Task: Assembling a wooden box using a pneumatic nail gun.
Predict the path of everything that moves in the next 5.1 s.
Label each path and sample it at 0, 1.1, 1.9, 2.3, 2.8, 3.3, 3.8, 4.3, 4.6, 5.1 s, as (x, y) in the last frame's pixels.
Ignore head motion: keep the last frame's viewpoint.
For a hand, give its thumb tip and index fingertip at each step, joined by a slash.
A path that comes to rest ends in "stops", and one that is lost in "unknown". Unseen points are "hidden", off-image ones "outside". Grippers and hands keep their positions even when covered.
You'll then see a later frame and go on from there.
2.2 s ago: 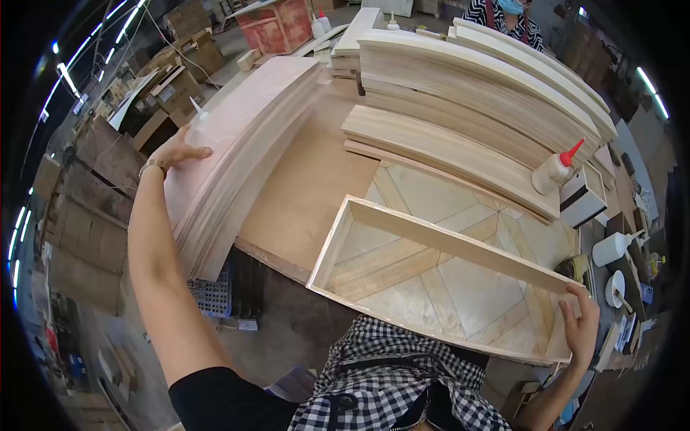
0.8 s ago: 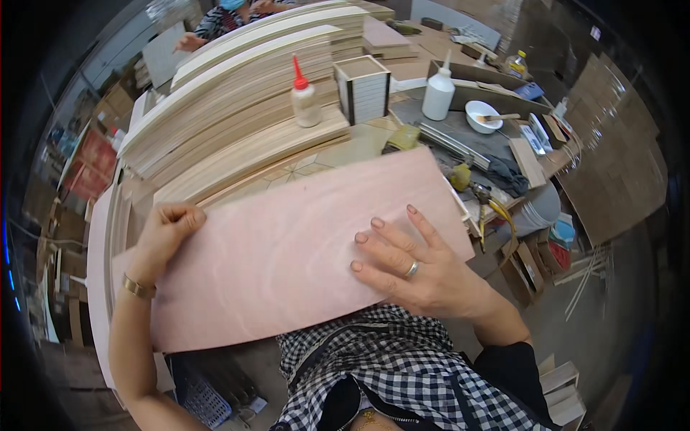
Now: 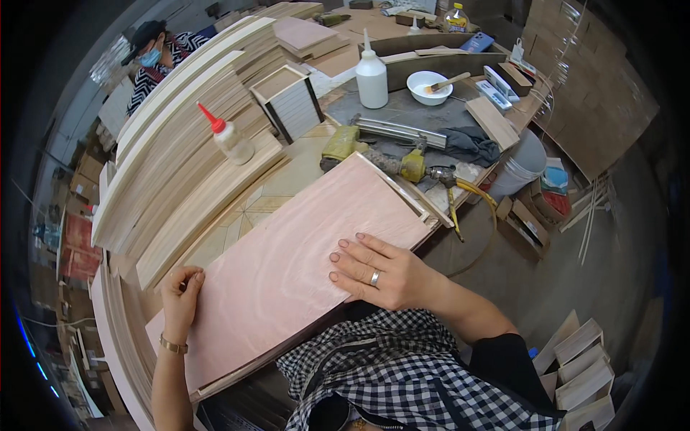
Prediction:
pink plywood panel: (289, 272) (303, 256) (320, 244) (334, 230) (338, 230) (344, 223) (352, 218) (352, 219) (348, 221) (310, 254)
left hand: (200, 274)/(200, 273) (206, 276)/(205, 276) (227, 256)/(223, 246) (329, 180)/(321, 170) (340, 183)/(333, 174) (339, 179)/(334, 171) (337, 177)/(333, 167) (337, 177)/(333, 164) (337, 177)/(334, 164) (179, 297)/(161, 284)
right hand: (351, 297)/(339, 273) (358, 288)/(344, 269) (396, 282)/(394, 270) (416, 237)/(422, 222) (415, 243)/(416, 229) (415, 239)/(418, 225) (416, 242)/(417, 223) (413, 241)/(416, 226) (411, 240)/(416, 226) (424, 229)/(425, 220)

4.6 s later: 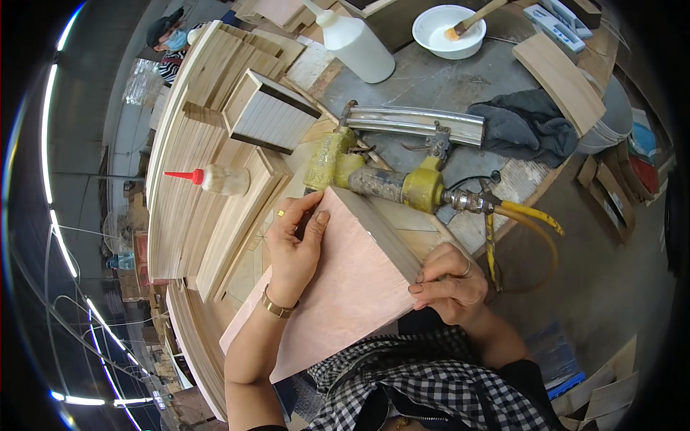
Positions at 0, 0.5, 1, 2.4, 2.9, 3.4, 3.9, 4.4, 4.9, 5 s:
pink plywood panel: (323, 288) (303, 306) (289, 320) (283, 321) (281, 322) (289, 321) (309, 307) (311, 304) (306, 307) (304, 307)
left hand: (325, 213)/(321, 195) (216, 327)/(202, 318) (253, 381)/(256, 373) (262, 378)/(256, 374) (263, 378)/(259, 373) (260, 386)/(257, 381) stops
right hand: (407, 308)/(412, 294) (437, 283)/(443, 266) (495, 209)/(491, 191) (496, 212)/(495, 186) (494, 223)/(497, 194) (476, 252)/(481, 224) (463, 263)/(465, 246) (453, 264)/(458, 248) (461, 257)/(464, 243) (462, 258)/(464, 244)

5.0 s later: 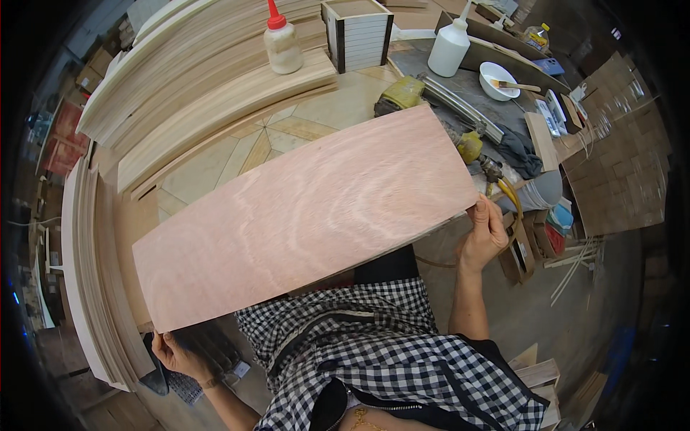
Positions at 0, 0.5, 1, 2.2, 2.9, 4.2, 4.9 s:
pink plywood panel: (305, 213) (304, 215) (305, 216) (259, 225) (258, 223) (259, 226) (284, 226)
left hand: (163, 335)/(156, 328) (164, 335)/(157, 328) (163, 334)/(159, 327) (177, 323)/(169, 316) (179, 321)/(172, 313) (174, 322)/(170, 316) (165, 332)/(163, 322)
right hand: (477, 202)/(478, 193) (480, 203)/(480, 195) (479, 203)/(479, 195) (507, 178)/(503, 166) (498, 172)/(494, 161) (505, 178)/(500, 166) (494, 193)/(494, 185)

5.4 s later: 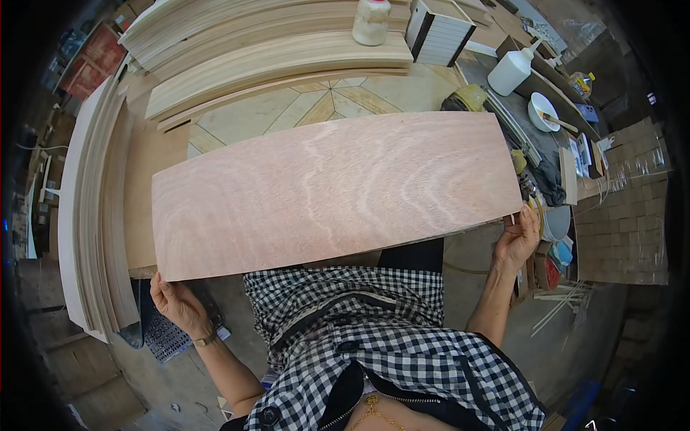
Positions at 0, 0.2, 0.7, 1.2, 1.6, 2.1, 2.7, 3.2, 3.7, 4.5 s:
pink plywood panel: (336, 191) (338, 191) (339, 190) (345, 189) (363, 184) (372, 181) (367, 174) (358, 171) (362, 178) (309, 181)
left hand: (160, 285)/(159, 273) (160, 285)/(159, 273) (161, 285)/(159, 273) (159, 286)/(159, 275) (154, 279)/(148, 265) (148, 280)/(147, 269) (157, 279)/(154, 271) (149, 276)/(146, 266) (145, 277)/(142, 264) (163, 275)/(163, 259)
right hand: (525, 212)/(524, 206) (525, 212)/(524, 206) (524, 214)/(524, 207) (522, 217)/(522, 208) (511, 212)/(513, 205) (505, 210)/(505, 205) (497, 206)/(498, 207) (497, 206)/(498, 207) (500, 208)/(505, 202) (517, 198)/(517, 198)

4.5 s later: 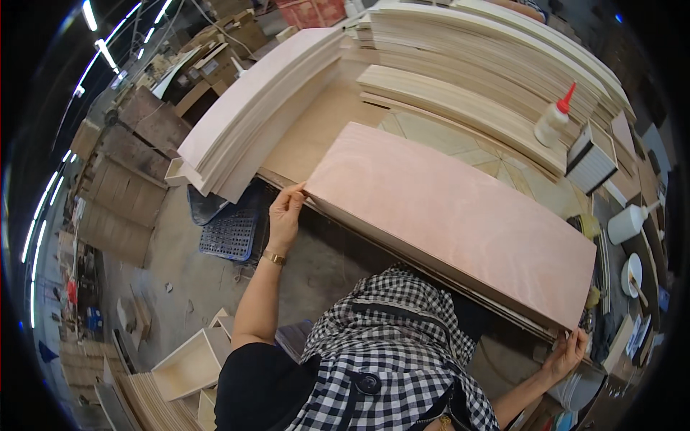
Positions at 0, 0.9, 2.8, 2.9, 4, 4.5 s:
pink plywood panel: (458, 213) (467, 229) (490, 243) (482, 238) (450, 217) (453, 218)
left hand: (299, 192)/(306, 184) (491, 308)/(514, 285) (481, 315)/(497, 288) (481, 317)/(499, 286) (310, 199)/(312, 196) (307, 199)/(312, 196)
right hand: (574, 333)/(574, 333) (565, 340)/(568, 340) (552, 333)/(553, 331) (557, 338)/(558, 335) (577, 345)/(576, 338) (575, 342)/(575, 339)

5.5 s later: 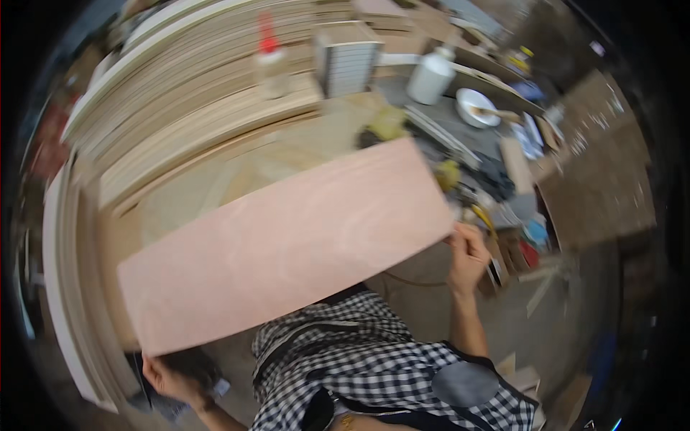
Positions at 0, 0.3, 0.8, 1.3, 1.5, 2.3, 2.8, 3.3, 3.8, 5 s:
pink plywood panel: (289, 246) (300, 241) (301, 239) (305, 237) (300, 239) (311, 236) (303, 239) (295, 244) (294, 246) (292, 250)
yellow-green pneumatic nail gun: (424, 149) (424, 149) (424, 149) (424, 149) (424, 149) (416, 147) (421, 135) (541, 249) (532, 261) (531, 257)
left hand: (151, 358)/(149, 350) (142, 353)/(141, 347) (145, 356)/(143, 348) (130, 362)/(130, 344) (158, 349)/(140, 341) (355, 279)/(372, 264) (357, 278)/(374, 262) (359, 275)/(375, 259) stops
right hand: (454, 233)/(453, 227) (446, 231)/(447, 224) (445, 231)/(447, 226) (457, 223)/(449, 222) (467, 173)/(465, 172) (424, 157)/(421, 131) (418, 145)/(427, 113) (528, 262)/(527, 239) (515, 275)/(512, 253) (513, 264)/(514, 246)

